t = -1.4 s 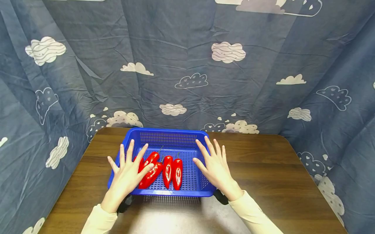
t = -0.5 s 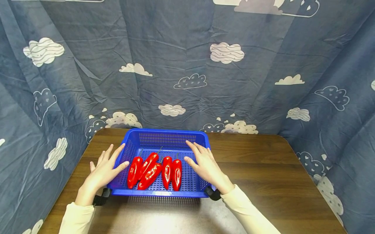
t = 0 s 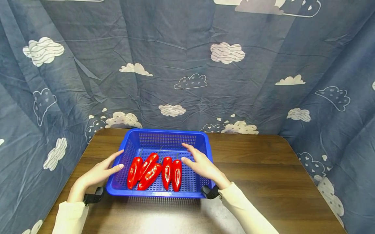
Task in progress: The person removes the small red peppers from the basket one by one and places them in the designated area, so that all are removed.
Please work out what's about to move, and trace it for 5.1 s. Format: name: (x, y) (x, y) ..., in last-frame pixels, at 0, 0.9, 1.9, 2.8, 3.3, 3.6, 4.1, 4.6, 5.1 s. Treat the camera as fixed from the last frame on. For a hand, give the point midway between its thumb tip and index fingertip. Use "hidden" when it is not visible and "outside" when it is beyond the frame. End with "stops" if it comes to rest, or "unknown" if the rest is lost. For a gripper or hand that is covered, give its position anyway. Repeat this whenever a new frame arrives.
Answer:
red pepper: (176, 175) (176, 175) (176, 175) (176, 176) (177, 174) (177, 170) (179, 166) (180, 164) (185, 163)
right hand: (188, 151) (184, 151) (181, 159) (180, 168) (180, 165) (180, 162) (181, 158) (184, 156) (189, 154)

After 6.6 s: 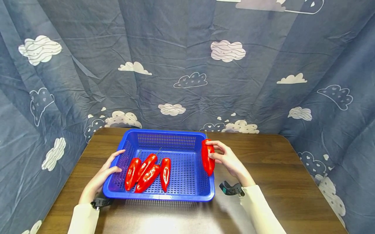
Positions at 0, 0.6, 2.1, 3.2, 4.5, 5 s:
red pepper: (208, 158) (216, 159) (221, 166) (219, 168) (216, 166) (216, 166)
right hand: (213, 149) (222, 151) (225, 159) (225, 161) (225, 151) (218, 149)

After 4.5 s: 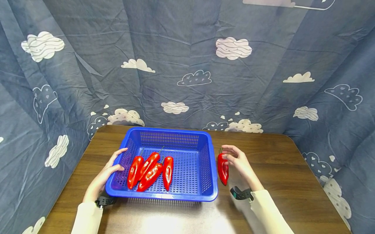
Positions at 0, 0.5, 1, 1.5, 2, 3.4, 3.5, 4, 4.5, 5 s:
right hand: (228, 151) (222, 149) (215, 149) (208, 150) (200, 151) (181, 155) (180, 155) (178, 158) (175, 164) (172, 165)

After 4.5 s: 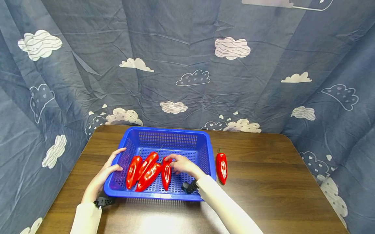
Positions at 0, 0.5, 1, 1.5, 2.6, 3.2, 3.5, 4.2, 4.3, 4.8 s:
red pepper: (166, 173) (166, 174) (167, 174) (167, 171) (169, 163) (174, 160) (178, 159) (189, 160) (191, 160) (198, 160)
right hand: (174, 164) (171, 165) (172, 164) (171, 162) (173, 155) (177, 152) (180, 150) (192, 151) (194, 151) (202, 151)

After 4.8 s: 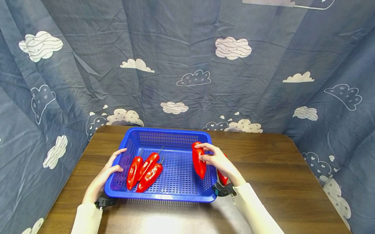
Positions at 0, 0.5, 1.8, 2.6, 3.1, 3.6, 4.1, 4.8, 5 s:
red pepper: (199, 161) (204, 160) (216, 158) (225, 159) (232, 160) (235, 162) (235, 166) (232, 167) (231, 167)
right hand: (203, 151) (207, 151) (221, 151) (229, 152) (235, 153) (239, 156) (239, 159) stops

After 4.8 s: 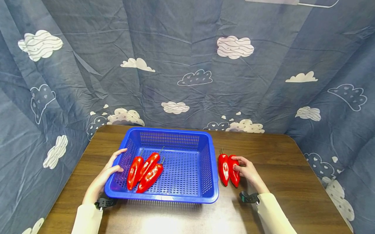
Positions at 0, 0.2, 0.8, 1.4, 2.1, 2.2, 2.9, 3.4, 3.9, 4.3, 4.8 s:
right hand: (238, 162) (238, 162) (242, 160) (240, 155) (229, 149) (228, 148) (215, 146) (208, 148) (200, 149) (194, 151) (187, 152)

